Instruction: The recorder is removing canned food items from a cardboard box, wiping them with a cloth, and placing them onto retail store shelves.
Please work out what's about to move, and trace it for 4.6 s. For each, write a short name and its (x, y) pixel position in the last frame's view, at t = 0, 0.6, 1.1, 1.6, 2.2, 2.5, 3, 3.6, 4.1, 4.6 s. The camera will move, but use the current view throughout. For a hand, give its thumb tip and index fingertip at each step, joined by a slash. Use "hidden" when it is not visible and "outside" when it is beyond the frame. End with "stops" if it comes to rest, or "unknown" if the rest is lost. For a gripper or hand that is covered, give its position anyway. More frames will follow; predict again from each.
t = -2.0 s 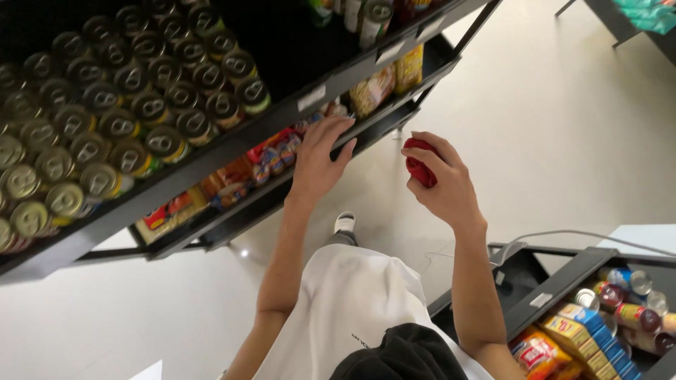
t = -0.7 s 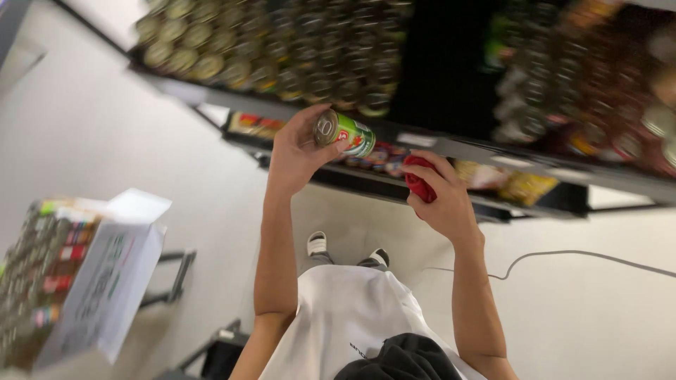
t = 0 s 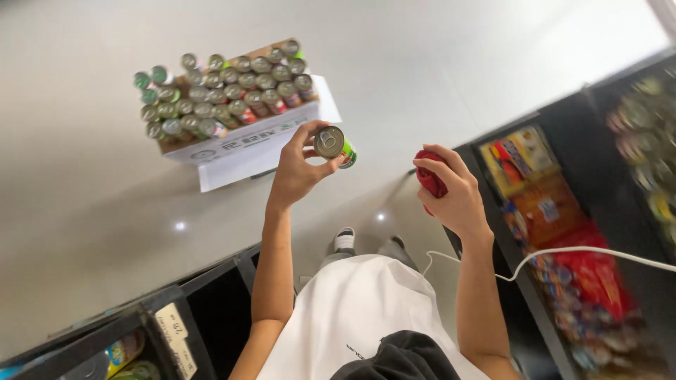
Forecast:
red cloth: (431, 177) (245, 145) (209, 145) (243, 126) (379, 264) outside outside outside outside outside
green-label sardine can: (334, 146) (154, 158) (190, 148) (177, 178) (161, 217) stops
left hand: (343, 159)/(332, 128) (208, 162)/(183, 151) (225, 162)/(217, 145) (241, 146)/(242, 122) (344, 242)/(370, 210) (374, 351)/(412, 338) outside outside outside outside
right hand: (421, 189)/(417, 162) (249, 158)/(227, 142) (214, 157)/(193, 141) (244, 139)/(230, 118) (365, 265)/(380, 248) outside outside outside outside outside

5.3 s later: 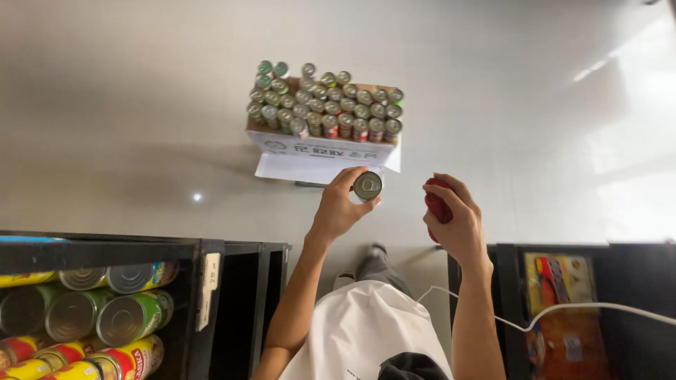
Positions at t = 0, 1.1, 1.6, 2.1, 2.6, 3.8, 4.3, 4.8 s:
red cloth: (438, 204) (300, 128) (294, 125) (356, 180) outside outside outside outside
green-label sardine can: (368, 186) (259, 120) (256, 134) (238, 121) stops
left hand: (378, 198)/(367, 168) (241, 99)/(222, 91) (245, 118)/(232, 97) (310, 164)/(313, 148) (380, 339)/(412, 330) outside outside outside
right hand: (430, 213)/(427, 186) (295, 138)/(290, 115) (289, 136)/(283, 113) (344, 189)/(353, 164) outside outside outside outside

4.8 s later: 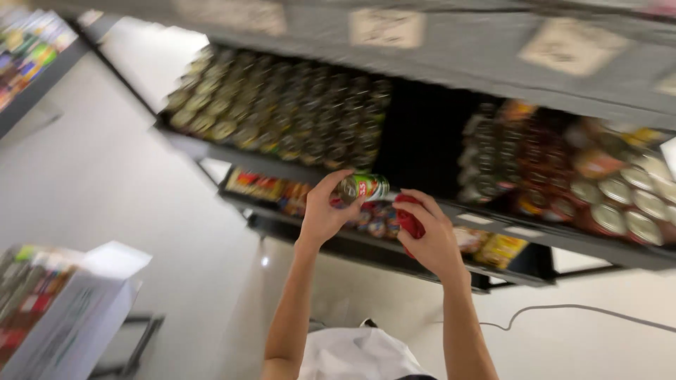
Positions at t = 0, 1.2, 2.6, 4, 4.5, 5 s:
red cloth: (409, 217) (53, 348) (71, 283) outside (597, 375) (602, 343)
green-label sardine can: (362, 189) outside hidden hidden hidden hidden
left hand: (361, 198)/(351, 171) outside (82, 322)/(71, 315) (441, 330)/(450, 318) (482, 242)/(474, 213) (522, 244)/(513, 219)
right hand: (403, 231)/(397, 206) (65, 354)/(32, 358) (77, 295)/(56, 285) outside (573, 377)/(591, 350) (582, 350)/(591, 321)

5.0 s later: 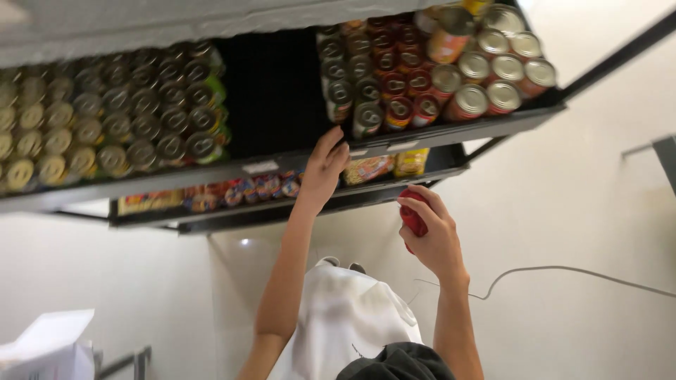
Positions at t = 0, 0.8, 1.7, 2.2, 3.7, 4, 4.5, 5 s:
red cloth: (413, 215) (128, 365) outside outside outside (155, 353) (238, 352) (350, 294)
lime green sardine can: outside outside outside outside outside outside (200, 372) (315, 323)
left hand: (343, 151)/(335, 128) outside outside outside outside/(78, 355) (110, 351)/(150, 337) (203, 318)/(239, 307) (319, 281)/(331, 268)
right hand: (403, 227)/(400, 200) (139, 369)/(103, 375) outside outside outside (153, 344)/(149, 334) (235, 353)/(235, 348) (344, 292)/(350, 282)

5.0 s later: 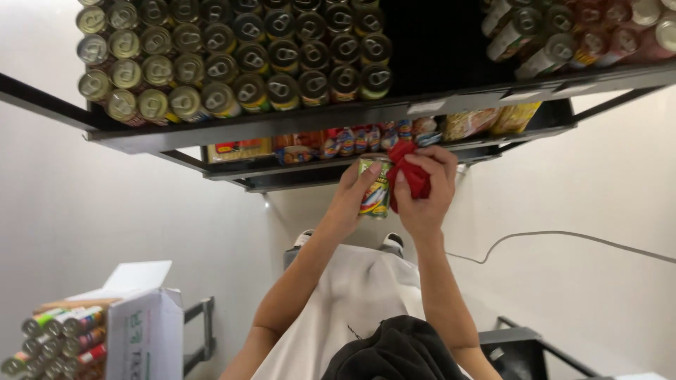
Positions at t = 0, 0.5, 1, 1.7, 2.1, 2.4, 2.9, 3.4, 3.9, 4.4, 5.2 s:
red cloth: (408, 174) (491, 166) (482, 157) (476, 152) (470, 153) (469, 154) (373, 201) (283, 360) outside outside outside
lime green sardine can: (374, 188) (425, 92) (412, 64) (404, 70) stops
left hand: (374, 163)/(385, 158) (419, 99)/(396, 69) (411, 83)/(405, 46) (371, 94)/(362, 61) (371, 88)/(358, 68) (374, 118)/(363, 94) (299, 227)/(278, 215) outside outside outside outside
right hand: (401, 174)/(410, 159) (484, 161)/(494, 144) (474, 154)/(482, 134) (465, 150)/(473, 131) (460, 150)/(467, 131) (461, 151)/(466, 131) (365, 198)/(360, 182) (275, 360)/(259, 357) outside outside outside

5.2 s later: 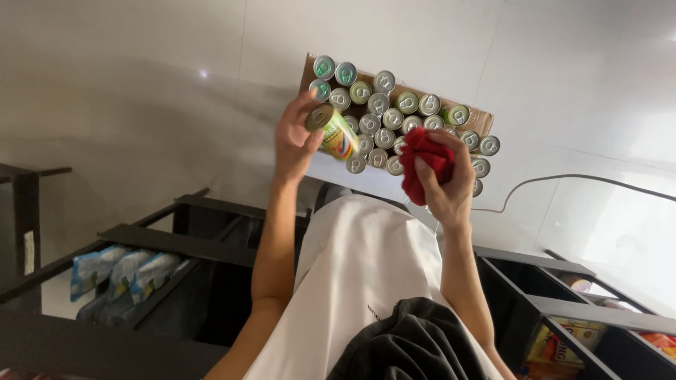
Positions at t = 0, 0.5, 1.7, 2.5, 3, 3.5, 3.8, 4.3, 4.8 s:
red cloth: (426, 165) (428, 206) outside outside outside outside outside outside outside
lime green sardine can: (333, 132) (421, 182) outside outside outside outside outside outside hidden
left hand: (331, 131)/(318, 93) (397, 149)/(409, 147) outside outside outside outside outside outside outside
right hand: (420, 162)/(432, 137) (417, 200)/(437, 191) outside outside outside outside outside outside outside

